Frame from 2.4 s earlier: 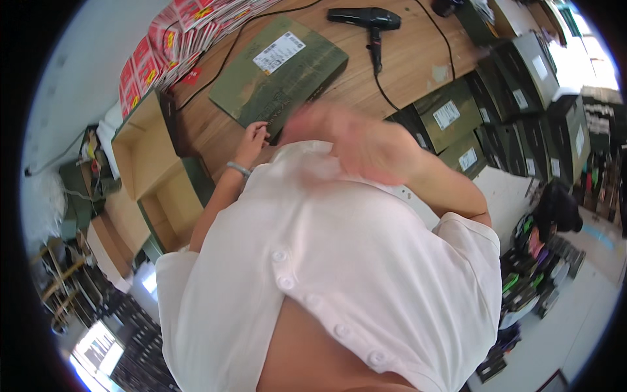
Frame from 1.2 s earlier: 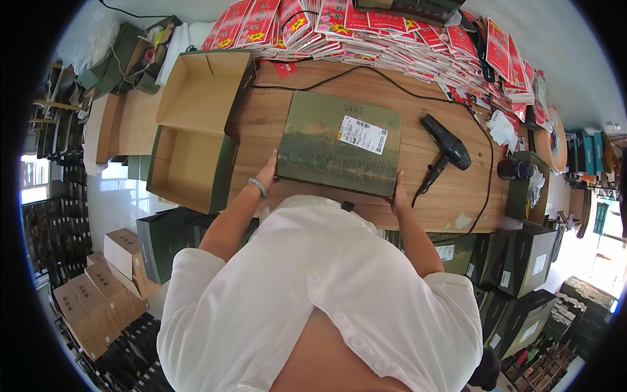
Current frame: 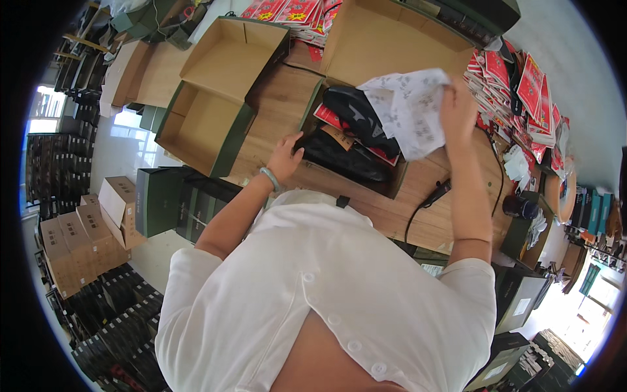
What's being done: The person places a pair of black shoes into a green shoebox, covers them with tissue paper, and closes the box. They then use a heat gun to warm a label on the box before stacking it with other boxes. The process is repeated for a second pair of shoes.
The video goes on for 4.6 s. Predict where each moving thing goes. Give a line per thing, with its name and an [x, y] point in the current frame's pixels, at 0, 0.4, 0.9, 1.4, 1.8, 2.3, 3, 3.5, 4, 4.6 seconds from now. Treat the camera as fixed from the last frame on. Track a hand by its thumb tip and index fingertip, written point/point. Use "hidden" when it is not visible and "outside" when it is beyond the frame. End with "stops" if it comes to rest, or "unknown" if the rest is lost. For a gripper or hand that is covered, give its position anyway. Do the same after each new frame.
white patterned tissue paper: [409, 110] [449, 110] [286, 57] [145, 85] [188, 92] [217, 74] [246, 76] [239, 79] [245, 85] [260, 87]
left hand: [302, 149]/[300, 131] [382, 105]/[366, 59] [259, 125]/[253, 73] [201, 130]/[200, 74] [184, 100]/[191, 102] [177, 109]/[177, 110] [209, 121]/[207, 123] [200, 115]/[199, 119] [210, 116]/[209, 120] [222, 124]/[224, 119]
right hand: [436, 93]/[432, 84] [491, 25]/[462, 11] outside [91, 53]/[107, 57] outside [257, 1]/outside [267, 121]/[272, 99] [268, 112]/[275, 114] [265, 126]/[273, 128] [274, 148]/[285, 144]

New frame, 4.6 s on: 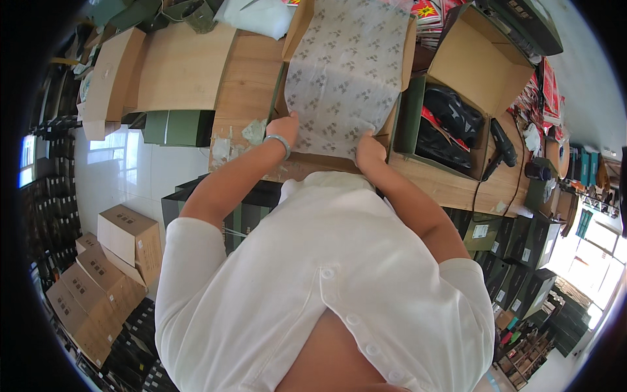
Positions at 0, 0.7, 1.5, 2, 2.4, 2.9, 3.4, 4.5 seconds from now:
white patterned tissue paper: [343, 78] [341, 88] [341, 86] [338, 83] [353, 65] stops
black sneaker: [454, 111] [454, 111] [454, 111] [454, 111] [450, 113] [448, 113] [436, 120] [337, 99]
left hand: [291, 124]/[289, 117] [295, 158]/[315, 122] [309, 122]/[302, 106] [310, 107]/[298, 88] [283, 123]/[284, 108] [284, 131]/[285, 120] [286, 127]/[278, 109] [304, 143]/[297, 146]
right hand: [362, 145]/[371, 139] [344, 166]/[346, 127] [352, 130]/[359, 113] [359, 115]/[365, 102] [454, 131]/[475, 121] [469, 122]/[462, 123] [464, 145]/[456, 137] [352, 109]/[344, 110]

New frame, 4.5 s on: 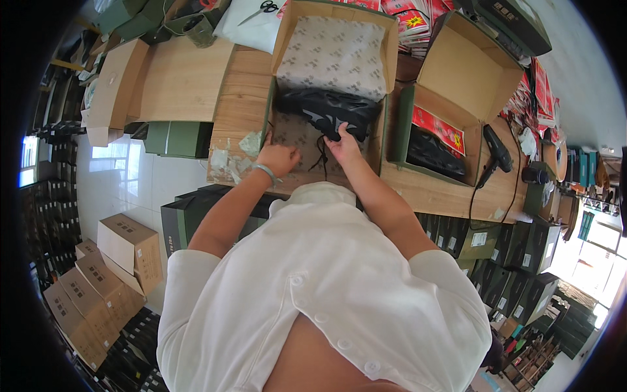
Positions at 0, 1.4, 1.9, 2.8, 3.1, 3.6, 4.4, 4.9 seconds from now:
black sneaker: [436, 157] [425, 150] [436, 156] [366, 187] [331, 164] [319, 148] [318, 141] [334, 152]
left hand: [298, 154]/[292, 156] [315, 150]/[307, 134] [378, 149]/[366, 113] [336, 149]/[354, 135] [308, 157]/[327, 146] [307, 161]/[308, 153] [303, 153]/[302, 153] [318, 152]/[302, 133]
right hand: [345, 120]/[337, 121] [430, 172]/[437, 145] [445, 176]/[453, 148] [396, 184]/[384, 154] [364, 177]/[357, 137] [331, 152]/[325, 120] [323, 163]/[324, 140] [367, 137]/[373, 118]

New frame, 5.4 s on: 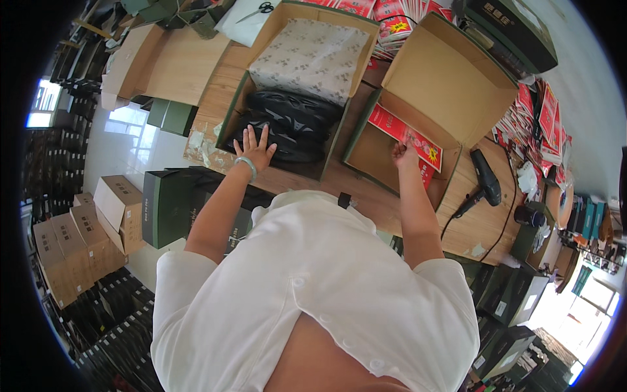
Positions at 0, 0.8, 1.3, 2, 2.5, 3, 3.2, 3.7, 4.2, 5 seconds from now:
white patterned tissue paper: [307, 65] [307, 65] [307, 65] [307, 65] [307, 65] [316, 66] [305, 63] [288, 129] [296, 127] [276, 133]
long red flower-printed packet: [406, 137] [284, 121] [289, 122] [280, 125] [275, 121] [273, 115] [268, 118] [260, 125] stops
small red card: [425, 174] [425, 174] [419, 179] [371, 107] hidden hidden hidden hidden hidden hidden
left hand: [276, 145]/[266, 125] [233, 138]/[223, 130] [279, 142]/[277, 118] [269, 137]/[272, 128] [271, 136]/[271, 122] [269, 135]/[265, 119] [268, 138]/[263, 120] [249, 88]/[246, 90] [282, 94]/[281, 108] [235, 144]/[237, 134]
right hand: [407, 140]/[405, 140] [281, 140]/[276, 142] [407, 173]/[432, 167] [388, 119]/[391, 116] [321, 74]/[332, 63] [345, 41]/[354, 41] [324, 45]/[326, 40] [303, 197]/[294, 198] [308, 197]/[302, 196] [313, 189]/[308, 186]

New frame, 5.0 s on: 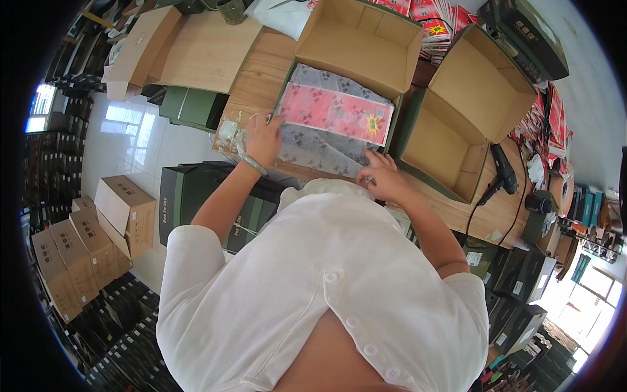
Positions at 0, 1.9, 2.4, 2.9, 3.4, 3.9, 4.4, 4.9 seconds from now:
green shoebox without white labels: [335, 116] [335, 116] [330, 110] [328, 113] [329, 109] [249, 66] [250, 73] [250, 73]
left hand: [284, 131]/[287, 121] [281, 149]/[277, 122] [267, 142]/[260, 135] [245, 111]/[257, 111] [278, 117]/[269, 110] [224, 117]/[232, 111] [307, 163]/[309, 160] [385, 151]/[372, 138]
right hand: [370, 179]/[364, 177] [386, 106]/[389, 115] [398, 72]/[396, 71] [389, 126]/[387, 121] [378, 138]/[385, 135] [231, 134]/[235, 94] [462, 102]/[465, 104] [493, 116]/[492, 122]

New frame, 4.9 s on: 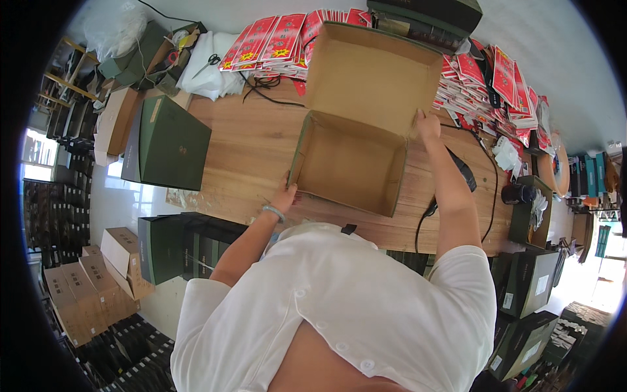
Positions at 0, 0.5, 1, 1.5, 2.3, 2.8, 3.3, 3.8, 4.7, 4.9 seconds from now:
green shoebox with white labels: [355, 152] [334, 150] [315, 137] [301, 130] [280, 125] [281, 129] [287, 149] [284, 145] [280, 140] [280, 140]
black hair dryer: [462, 174] [462, 174] [462, 174] [454, 168] [440, 147] [421, 142] [381, 188] [372, 200] stops
left hand: [296, 181]/[288, 172] [256, 172]/[261, 172] [250, 156]/[246, 160] [295, 157]/[286, 115] [273, 175]/[260, 119] [264, 172]/[252, 117] [254, 178]/[247, 131] [250, 172]/[243, 125] [248, 155]/[233, 110] [244, 148]/[232, 107]
right hand: [418, 111]/[423, 118] [411, 175]/[415, 169] [400, 179]/[394, 169] [435, 191]/[450, 201] [436, 181]/[428, 189] [413, 200]/[414, 206] [345, 243]/[372, 243] [334, 251]/[363, 254] [341, 257]/[370, 249] [344, 256]/[373, 249]

